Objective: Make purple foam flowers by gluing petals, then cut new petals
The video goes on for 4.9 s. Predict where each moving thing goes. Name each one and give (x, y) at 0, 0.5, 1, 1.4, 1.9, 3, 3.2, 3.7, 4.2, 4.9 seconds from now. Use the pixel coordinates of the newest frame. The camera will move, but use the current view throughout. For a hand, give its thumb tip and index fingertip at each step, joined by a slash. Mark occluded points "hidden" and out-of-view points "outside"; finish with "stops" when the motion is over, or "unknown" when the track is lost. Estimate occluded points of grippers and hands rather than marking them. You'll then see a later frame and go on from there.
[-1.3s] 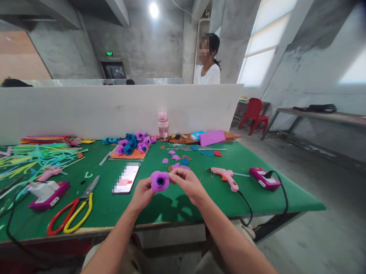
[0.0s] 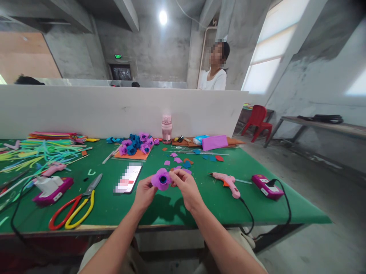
purple foam flower with blue center: (162, 180) (140, 165) (144, 161) (149, 158) (169, 167) (184, 159) (192, 156) (201, 153) (172, 168) (139, 155)
left hand: (164, 182)/(163, 186) (149, 172)/(148, 172) (152, 174)/(151, 174) (157, 176)/(157, 177) (172, 185)/(170, 188) (176, 193)/(175, 196) (179, 197)/(178, 200) (174, 204)/(171, 209) (167, 177)/(168, 176) (138, 154)/(141, 154)
right hand: (169, 173)/(170, 180) (167, 176)/(166, 180) (156, 189)/(156, 193) (159, 182)/(160, 184) (166, 177)/(167, 179) (178, 168)/(181, 171) (187, 164)/(188, 165) (195, 161)/(195, 161) (167, 180)/(166, 175) (180, 194)/(177, 199)

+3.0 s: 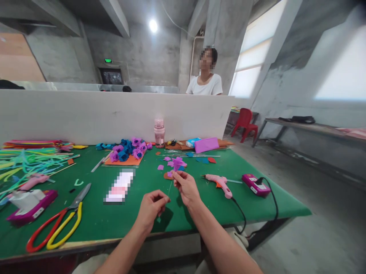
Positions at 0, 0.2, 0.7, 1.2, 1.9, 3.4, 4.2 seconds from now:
purple foam flower with blue center: (177, 164) (185, 160) (193, 156) (165, 173) (132, 161) (133, 158) (133, 158)
left hand: (170, 198)/(169, 202) (174, 202)/(172, 206) (169, 210)/(166, 216) (161, 182)/(162, 182) (131, 160)/(134, 160) (190, 162)/(186, 168) unknown
right hand: (172, 173)/(174, 175) (180, 168)/(181, 169) (188, 165)/(188, 164) (161, 185)/(160, 180) (174, 199)/(172, 205) (186, 192)/(192, 205) (195, 184)/(190, 202)

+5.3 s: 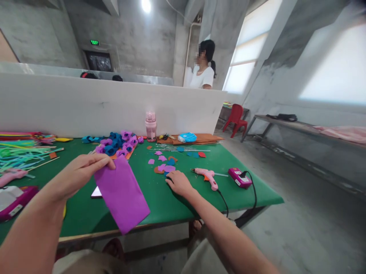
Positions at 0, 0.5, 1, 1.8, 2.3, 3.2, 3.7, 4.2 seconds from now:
purple foam sheet: (122, 194) (152, 206) stops
purple foam petal: (162, 167) (162, 167) (162, 167) (162, 167) (162, 167) (164, 161) (165, 158) (159, 173)
left hand: (110, 161)/(112, 171) (146, 167)/(146, 171) (164, 164)/(165, 166) (157, 190)/(155, 197) unknown
right hand: (167, 181)/(166, 179) (177, 179)/(174, 181) (181, 179)/(177, 181) (171, 189)/(169, 184) (175, 185)/(173, 185) (174, 187)/(171, 189) stops

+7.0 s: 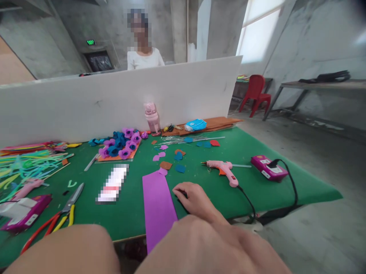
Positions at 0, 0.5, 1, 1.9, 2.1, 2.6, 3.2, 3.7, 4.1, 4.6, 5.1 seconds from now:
small purple foam piece: (162, 155) (162, 155) (162, 155) (162, 155) (162, 155) (162, 155) (162, 155) (167, 152) (174, 149) stops
small purple foam piece: (156, 158) (156, 158) (156, 158) (156, 158) (156, 158) (156, 158) (156, 158) (162, 155) (176, 145) stops
small brown foam piece: (154, 142) (154, 142) (161, 146) (174, 152) (174, 152) (174, 152) (174, 152) hidden hidden hidden hidden

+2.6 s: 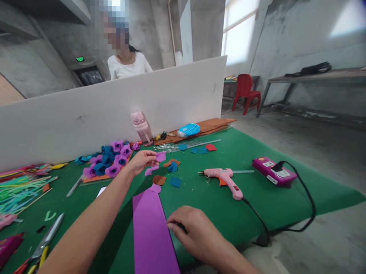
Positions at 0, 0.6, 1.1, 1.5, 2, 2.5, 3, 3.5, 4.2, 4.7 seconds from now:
small purple foam piece: (155, 167) (155, 167) (158, 167) (167, 160) (167, 160) (167, 160) (167, 160) (167, 160) hidden hidden
small purple foam piece: (148, 172) (148, 172) (153, 169) (166, 156) stops
small blue foam piece: (173, 167) (173, 167) (173, 167) (173, 167) (173, 167) (173, 167) (173, 167) (173, 167) (168, 158) (169, 160)
left hand: (157, 159)/(158, 157) (149, 154)/(151, 156) (151, 172)/(153, 172) (151, 160)/(153, 160) (142, 189)/(142, 191) outside (172, 185)/(175, 186) unknown
right hand: (170, 226)/(166, 231) (169, 225)/(165, 230) (168, 226)/(164, 230) (170, 225)/(165, 229) (173, 213)/(170, 217) (173, 212)/(171, 216) (174, 211)/(171, 214) (187, 191)/(182, 195) (184, 201)/(180, 207) (184, 202)/(180, 209)

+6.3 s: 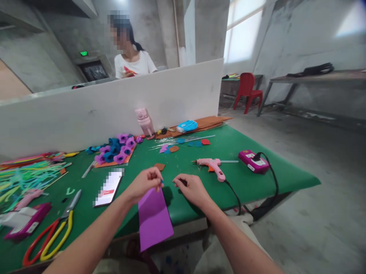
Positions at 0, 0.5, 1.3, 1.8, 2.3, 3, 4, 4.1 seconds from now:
purple foam petal: (156, 173) (156, 173) (155, 163) (165, 171) (165, 171) (165, 171) hidden hidden
brown foam petal: (160, 167) (160, 167) (160, 167) (160, 167) (162, 165) (174, 171) (165, 155) (167, 152)
left hand: (161, 183)/(160, 181) (133, 271)/outside (152, 165)/(153, 166) (157, 162)/(156, 161) (157, 163)/(157, 164) (173, 166)/(178, 163) (164, 153)/(164, 154) (166, 149)/(166, 150)
right hand: (175, 180)/(173, 186) (170, 184)/(169, 191) (172, 184)/(171, 190) (171, 185)/(170, 191) (173, 184)/(170, 190) (171, 177)/(172, 177) stops

